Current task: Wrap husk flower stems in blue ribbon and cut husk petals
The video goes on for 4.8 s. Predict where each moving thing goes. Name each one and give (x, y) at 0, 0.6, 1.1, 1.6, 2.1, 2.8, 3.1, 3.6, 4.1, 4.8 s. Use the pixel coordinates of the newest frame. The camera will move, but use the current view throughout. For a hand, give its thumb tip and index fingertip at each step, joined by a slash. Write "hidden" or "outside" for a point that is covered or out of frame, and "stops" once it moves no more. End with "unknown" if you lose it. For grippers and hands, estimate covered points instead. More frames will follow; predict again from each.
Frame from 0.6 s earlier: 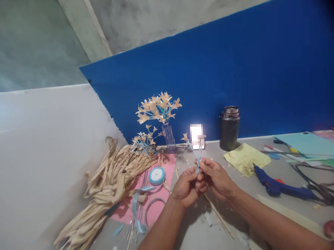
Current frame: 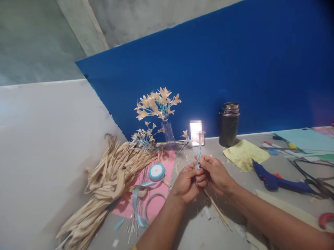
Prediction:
left hand: (205, 171)/(202, 167) (197, 170)/(202, 170) (199, 169)/(202, 168) (206, 170)/(204, 169) (204, 169)/(206, 165) (201, 163)/(201, 167) (196, 165)/(199, 169) (200, 163)/(200, 174) (199, 167)/(201, 175) (200, 163)/(199, 165)
right hand: (198, 159)/(199, 165) (200, 156)/(203, 165) (200, 156)/(204, 165) (199, 156)/(202, 166) (200, 155)/(204, 164) (197, 158)/(200, 167) (197, 159)/(199, 163) (196, 160)/(197, 168) (196, 161)/(203, 169) (200, 157)/(199, 158)

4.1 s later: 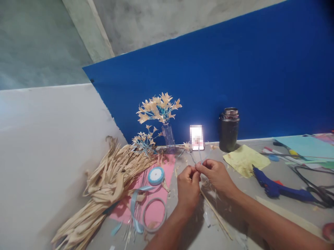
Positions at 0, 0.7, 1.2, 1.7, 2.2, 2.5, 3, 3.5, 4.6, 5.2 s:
husk flower sprig with blue stems: (197, 158) (194, 157) (197, 156) (196, 158) (196, 155) (196, 155) (196, 158) (195, 156) (210, 156) (227, 141)
left hand: (198, 170)/(200, 179) (199, 166)/(198, 169) (201, 169)/(202, 174) (201, 166)/(199, 170) (199, 166)/(199, 168) (200, 167)/(201, 170) (200, 166)/(200, 172) (197, 165)/(199, 172) (209, 177)/(211, 181) (200, 175)/(205, 181)
right hand: (195, 164)/(202, 172) (199, 160)/(198, 162) (197, 166)/(201, 166) (198, 163)/(199, 169) (196, 160)/(201, 170) (195, 162)/(200, 171) (197, 161)/(200, 170) (194, 164)/(197, 172) (207, 168)/(208, 174) (220, 154)/(216, 160)

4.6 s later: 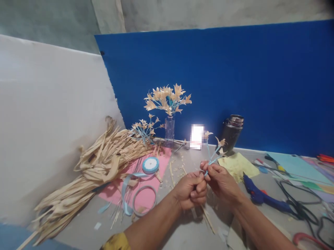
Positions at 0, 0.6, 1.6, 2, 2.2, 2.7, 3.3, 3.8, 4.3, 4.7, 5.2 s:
husk flower sprig with blue stems: (211, 157) (229, 147) (223, 148) (209, 158) (210, 157) (208, 157) (197, 160) (196, 160) (200, 159) (203, 159) (203, 159)
single husk flower on a blue stem: (180, 147) (180, 147) (193, 138) (193, 148) (191, 148) (190, 149) (185, 153) (186, 163) (189, 155) stops
left hand: (207, 176)/(208, 180) (195, 173)/(198, 179) (197, 146)/(194, 151) (204, 161)/(200, 161) (203, 161)/(198, 162) (205, 170)/(205, 165) (204, 174)/(201, 169) (209, 174)/(204, 170) (207, 173)/(201, 170) (209, 174)/(205, 172) (205, 167)/(204, 174)
right hand: (207, 167)/(205, 173) (219, 157)/(213, 162) (213, 158)/(209, 166) (202, 168)/(198, 178) (203, 169)/(198, 177) (205, 168)/(203, 178) (203, 172)/(202, 178) (206, 171)/(204, 174) (207, 170)/(206, 176) (207, 170)/(204, 172) (205, 172)/(206, 173)

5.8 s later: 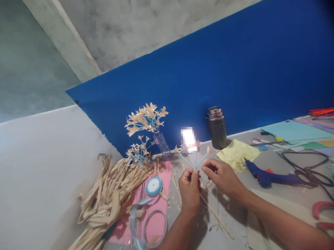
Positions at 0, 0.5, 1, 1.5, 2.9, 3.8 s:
single husk flower on a blue stem: (183, 158) (210, 158) (227, 144) (228, 144) (215, 164) (218, 163)
left hand: (197, 169)/(198, 178) (205, 173)/(206, 180) (199, 169)/(195, 171) (200, 170)/(197, 172) (199, 171)/(200, 174) (199, 169)/(201, 171)
right hand: (203, 168)/(204, 173) (204, 170)/(202, 174) (214, 149)/(218, 155) (213, 151)/(215, 154) (201, 167)/(203, 169) (201, 166)/(203, 172)

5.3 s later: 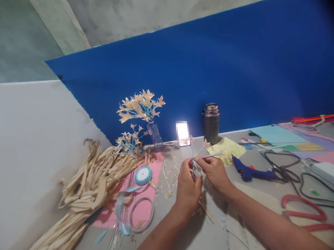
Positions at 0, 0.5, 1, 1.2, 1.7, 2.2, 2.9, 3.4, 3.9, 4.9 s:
husk flower sprig with blue stems: (194, 156) (196, 155) (194, 155) (193, 153) (188, 155) (189, 156) (188, 154) (199, 159) (187, 154) (185, 155)
single husk flower on a blue stem: (211, 156) (212, 155) (213, 155) (211, 154) (207, 158) (196, 152) (196, 149) (207, 160) (194, 151) (196, 150)
left hand: (201, 177)/(194, 160) (195, 165)/(195, 163) (197, 173)/(197, 171) (194, 163)/(199, 168) (192, 160)/(193, 172) (190, 165)/(193, 171) (192, 161)/(195, 172) (193, 167)/(196, 170) (193, 161)/(196, 168) (187, 161)/(188, 163)
right hand: (194, 157)/(198, 167) (196, 155)/(198, 163) (198, 159)/(202, 170) (197, 156)/(201, 166) (190, 162)/(193, 170) (193, 159)/(194, 165) (193, 158)/(195, 167) (195, 160)/(199, 164) (195, 156)/(196, 166) (186, 169)/(188, 174)

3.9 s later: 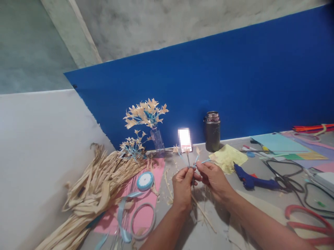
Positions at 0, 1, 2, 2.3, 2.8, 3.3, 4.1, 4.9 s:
husk flower sprig with blue stems: (189, 160) (187, 161) (200, 158) (200, 158) (201, 157) (201, 158) (200, 157) (202, 156)
single husk flower on a blue stem: (196, 157) (198, 156) (212, 161) (213, 163) (214, 161) (216, 161) (216, 160) (219, 161)
left hand: (195, 167)/(198, 174) (189, 167)/(190, 169) (194, 177)/(198, 173) (196, 171)/(198, 174) (195, 173)/(197, 175) (201, 175)/(196, 171) (201, 176)/(199, 179) (198, 177)/(200, 177)
right hand: (197, 162)/(198, 172) (188, 175)/(190, 180) (194, 165)/(196, 170) (195, 163)/(199, 170) (196, 164)/(199, 171) (196, 163)/(199, 171) (196, 164)/(200, 172) (197, 161)/(201, 170)

